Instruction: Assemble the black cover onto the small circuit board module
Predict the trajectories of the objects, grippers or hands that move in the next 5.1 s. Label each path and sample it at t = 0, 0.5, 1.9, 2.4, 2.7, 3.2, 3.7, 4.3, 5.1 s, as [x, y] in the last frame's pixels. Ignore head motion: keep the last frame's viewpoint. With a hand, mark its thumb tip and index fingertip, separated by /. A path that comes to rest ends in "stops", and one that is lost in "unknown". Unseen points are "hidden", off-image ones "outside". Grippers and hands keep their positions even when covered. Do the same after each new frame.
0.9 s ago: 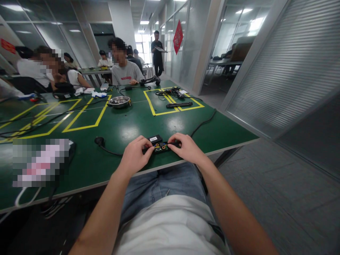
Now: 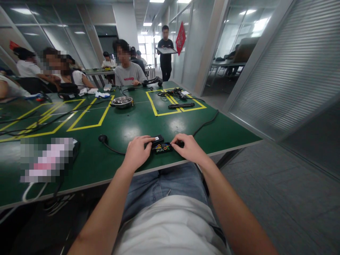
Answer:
black cover with white label: [156, 140] [163, 144] [156, 139] [156, 139] [157, 139] [162, 137] [164, 146] [156, 137] [157, 140]
left hand: [150, 142]/[155, 140] [156, 147]/[161, 143] [151, 150]/[153, 149] [150, 149]/[153, 150] [150, 143]/[154, 142] [154, 143]/[159, 138] [157, 150]/[163, 146] [150, 143]/[152, 139] [154, 151]/[153, 151]
right hand: [172, 145]/[171, 147] [173, 147]/[170, 141] [170, 146]/[169, 145] [173, 145]/[171, 146] [172, 145]/[171, 146] [174, 146]/[171, 139] [174, 147]/[171, 141] [173, 146]/[172, 145] [170, 147]/[170, 146]

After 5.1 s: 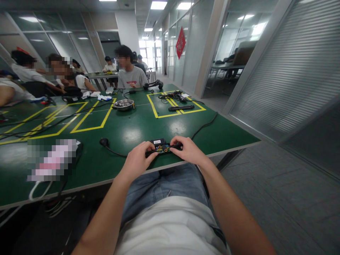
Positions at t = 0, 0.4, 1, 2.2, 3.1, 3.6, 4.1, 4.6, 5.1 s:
black cover with white label: [158, 142] [158, 142] [158, 142] [165, 147] [156, 143] [155, 142] [155, 142] [157, 141] [159, 140]
left hand: [155, 152]/[154, 152] [150, 150]/[153, 151] [152, 149]/[155, 151] [158, 153]/[163, 149] [151, 149]/[152, 150] [152, 154]/[154, 152] [150, 152]/[153, 151] [150, 147]/[154, 146] [153, 146]/[157, 141]

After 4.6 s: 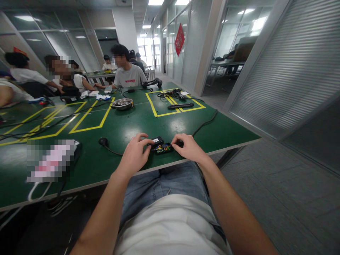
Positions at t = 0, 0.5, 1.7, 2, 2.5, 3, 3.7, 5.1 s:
left hand: [149, 146]/[154, 145] [152, 145]/[156, 140] [150, 144]/[152, 141] [150, 149]/[151, 148] [149, 149]/[151, 150] [148, 149]/[149, 151] [151, 144]/[156, 140] [151, 150]/[152, 150]

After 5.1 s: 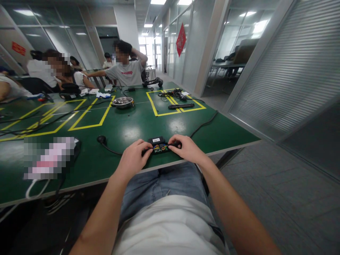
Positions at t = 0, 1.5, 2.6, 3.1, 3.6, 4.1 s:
black cover with white label: [157, 140] [157, 140] [155, 140] [162, 145] [162, 145] [155, 140]
left hand: [151, 149]/[152, 150] [150, 149]/[151, 151] [149, 143]/[153, 141] [155, 150]/[162, 145] [155, 150]/[162, 145] [150, 143]/[152, 144]

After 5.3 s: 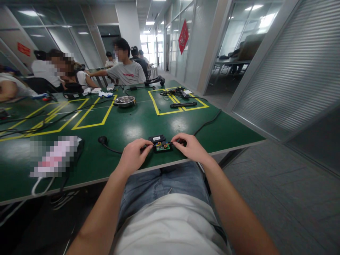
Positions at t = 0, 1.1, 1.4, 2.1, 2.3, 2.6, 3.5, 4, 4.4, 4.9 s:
black cover with white label: [157, 139] [158, 138] [156, 136] [163, 144] [162, 144] [162, 145] [154, 134] [157, 139] stops
left hand: [151, 146]/[152, 147] [151, 141]/[155, 137] [151, 141]/[156, 137] [156, 149]/[162, 145] [156, 150]/[162, 145] [157, 151]/[162, 145] [150, 140]/[151, 137] [154, 150]/[153, 149] [153, 150]/[152, 149] [151, 147]/[152, 148]
right hand: [173, 143]/[170, 144] [171, 145]/[170, 147] [174, 146]/[169, 146] [174, 146]/[171, 144] [173, 147]/[167, 142] [170, 147]/[165, 141] [172, 147]/[165, 140] [169, 148]/[168, 145] stops

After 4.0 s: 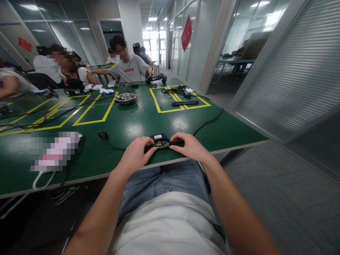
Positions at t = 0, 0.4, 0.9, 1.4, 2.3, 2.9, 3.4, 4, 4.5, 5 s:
black cover with white label: [158, 137] [158, 137] [158, 137] [158, 137] [156, 134] [163, 143] [158, 138] [157, 138] [157, 138] [151, 135]
left hand: [154, 148]/[153, 147] [153, 148]/[153, 147] [152, 145]/[153, 146] [152, 146]/[153, 147] [152, 138]/[155, 134] [157, 148]/[162, 144] [152, 141]/[154, 142] [152, 146]/[153, 145] [151, 148]/[151, 150] [150, 141]/[153, 137]

